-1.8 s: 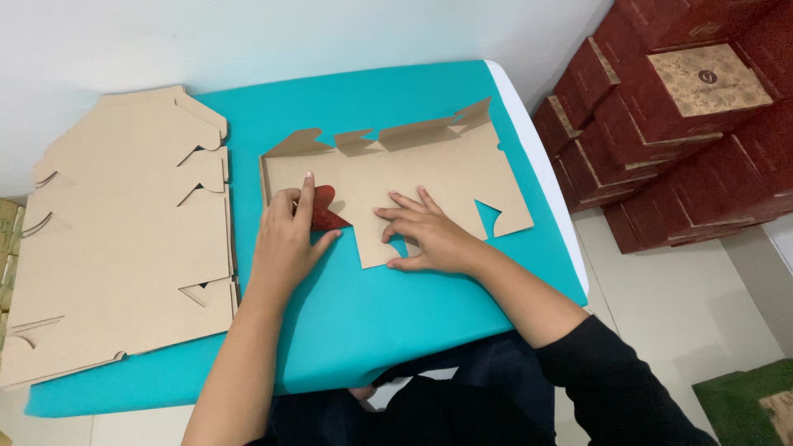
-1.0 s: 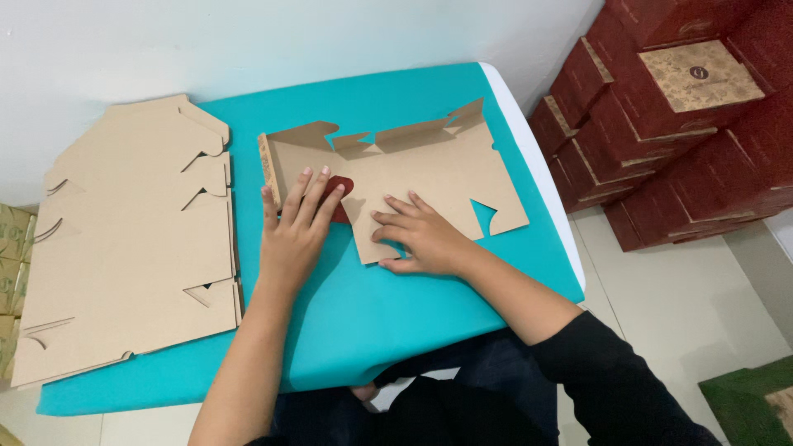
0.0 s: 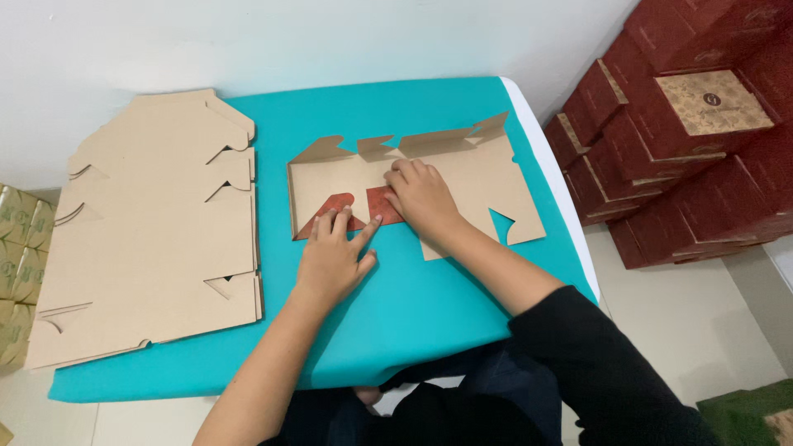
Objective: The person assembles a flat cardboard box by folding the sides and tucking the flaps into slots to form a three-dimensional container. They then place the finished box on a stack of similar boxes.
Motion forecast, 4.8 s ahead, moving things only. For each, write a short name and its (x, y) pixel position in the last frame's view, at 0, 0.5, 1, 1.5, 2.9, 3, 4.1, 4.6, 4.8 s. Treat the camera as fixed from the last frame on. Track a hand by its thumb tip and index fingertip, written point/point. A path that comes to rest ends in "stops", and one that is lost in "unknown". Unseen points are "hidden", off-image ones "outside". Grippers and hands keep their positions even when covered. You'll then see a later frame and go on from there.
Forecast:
red and tan foldable cardboard box: (411, 181) (411, 180) (400, 184) (389, 177) (393, 174) (393, 174) (381, 163) stops
left hand: (373, 252)/(375, 222) (370, 251)/(375, 220) (371, 240)/(356, 212) (394, 262)/(386, 212) (366, 236)/(380, 218) (365, 237)/(380, 216) (385, 233)/(390, 203) stops
right hand: (388, 196)/(390, 180) (416, 230)/(408, 218) (463, 220)/(458, 200) (440, 220)/(438, 194) (447, 227)/(445, 195) (444, 245)/(442, 198) (432, 179)/(448, 176) (431, 175)/(443, 161) (411, 199)/(405, 184)

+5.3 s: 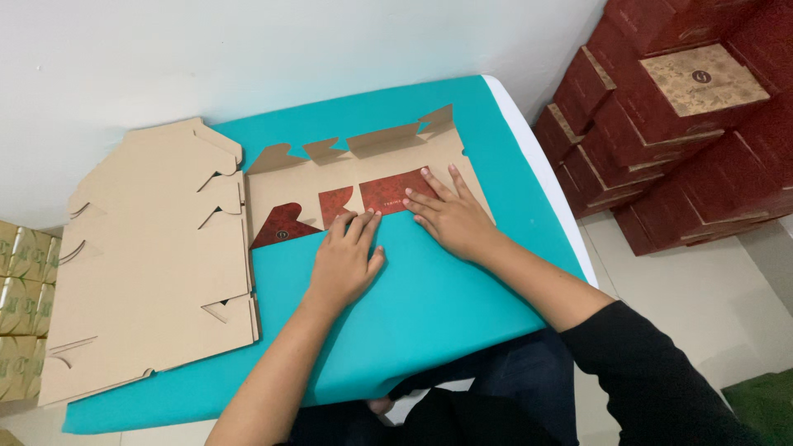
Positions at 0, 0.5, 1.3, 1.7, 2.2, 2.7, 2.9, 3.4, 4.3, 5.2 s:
red and tan foldable cardboard box: (359, 175) (360, 174) (361, 177) (360, 172) (361, 176) (362, 176) (364, 178) (364, 177) (358, 175) (372, 160)
left hand: (379, 247)/(378, 215) (380, 248)/(379, 213) (455, 233)/(433, 189) (457, 226)/(446, 194) (457, 228)/(444, 196) (402, 189)/(394, 174) (404, 192)/(396, 185) (400, 199)/(398, 187) (345, 208)/(344, 197) (381, 182)/(388, 165)
right hand: (413, 218)/(405, 202) (439, 213)/(429, 200) (472, 198)/(475, 192) (458, 186)/(473, 150) (475, 182)/(502, 138) (449, 184)/(455, 168) (437, 194)/(435, 182) (433, 192)/(424, 174) (427, 187)/(412, 173) (426, 191)/(410, 184)

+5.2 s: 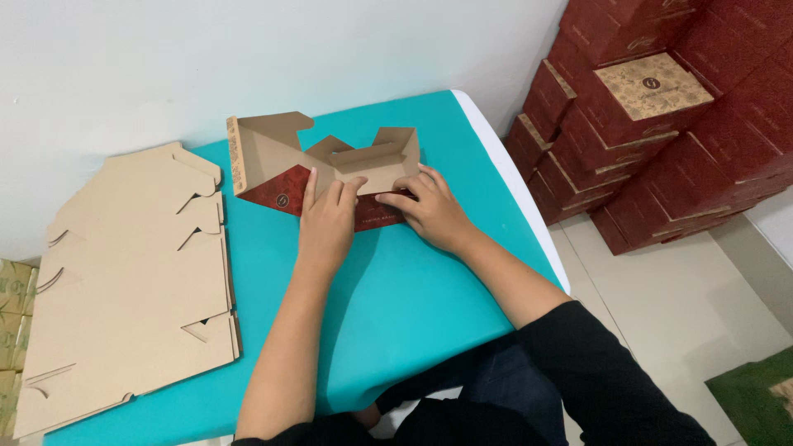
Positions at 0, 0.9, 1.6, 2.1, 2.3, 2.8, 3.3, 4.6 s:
left hand: (355, 195)/(360, 179) (353, 196)/(364, 175) (355, 196)/(366, 174) (353, 193)/(363, 172) (357, 195)/(369, 174) (358, 204)/(361, 148) (354, 221)/(358, 215) (362, 197)/(359, 200)

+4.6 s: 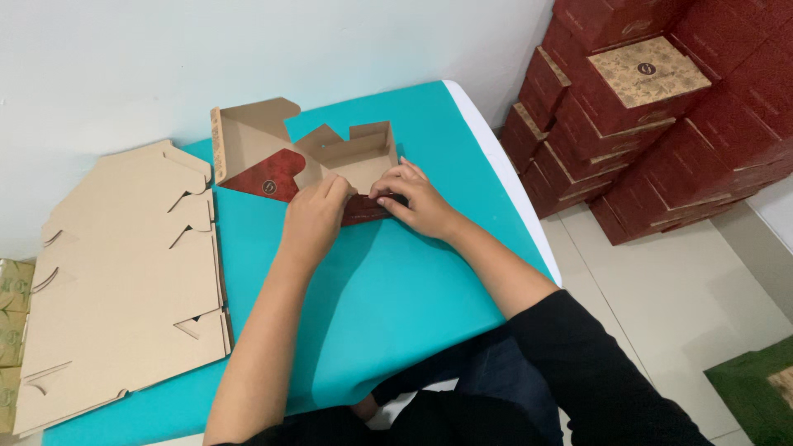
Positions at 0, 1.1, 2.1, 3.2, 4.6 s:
red and tan foldable cardboard box: (325, 165) (331, 163) (343, 160) (312, 165) (310, 164)
left hand: (349, 192)/(346, 195) (348, 197)/(344, 200) (332, 208)/(315, 183) (290, 205)/(259, 191) (331, 215)/(318, 214)
right hand: (378, 202)/(372, 194) (373, 203)/(373, 200) (363, 203)/(364, 201) (375, 190)/(368, 181) (347, 203)/(346, 196)

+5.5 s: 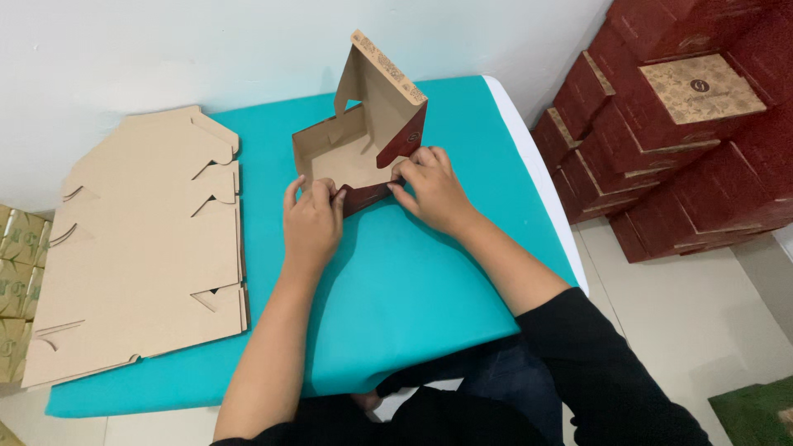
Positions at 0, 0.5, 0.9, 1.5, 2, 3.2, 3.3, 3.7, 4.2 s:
left hand: (344, 192)/(332, 198) (348, 193)/(354, 185) (349, 198)/(355, 188) (348, 204)/(356, 179) (355, 204)/(360, 181) (354, 199)/(362, 184) (355, 199)/(362, 185) (355, 195)/(359, 165) (357, 197)/(351, 196)
right hand: (393, 185)/(396, 178) (389, 187)/(392, 181) (386, 190)/(386, 181) (384, 191)/(385, 183) (379, 185)/(377, 174) (383, 184)/(371, 188) (381, 187)/(368, 188) (381, 192)/(367, 194) (392, 189)/(377, 184)

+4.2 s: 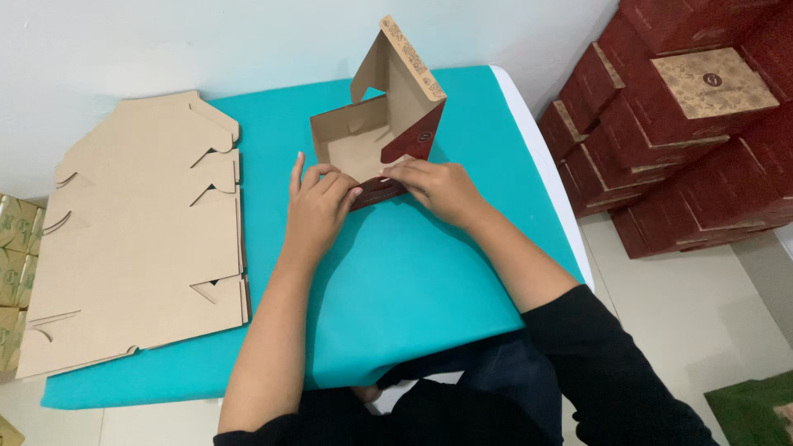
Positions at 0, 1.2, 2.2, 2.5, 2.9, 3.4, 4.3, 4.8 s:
red and tan foldable cardboard box: (372, 133) (375, 171) (380, 170) (380, 172) (378, 178) (378, 180) (379, 183) (381, 186)
left hand: (362, 188)/(356, 187) (336, 175)/(323, 145) (337, 175)/(299, 128) (339, 172)/(303, 130) (335, 170)/(308, 130) (325, 172)/(309, 133) (331, 178)/(312, 138) (331, 178)/(313, 137)
right hand: (398, 180)/(383, 175) (423, 166)/(406, 160) (440, 134)/(451, 137) (427, 142)/(438, 114) (430, 146)/(427, 118) (434, 167)/(428, 120) (441, 163)/(427, 123) (441, 166)/(426, 125)

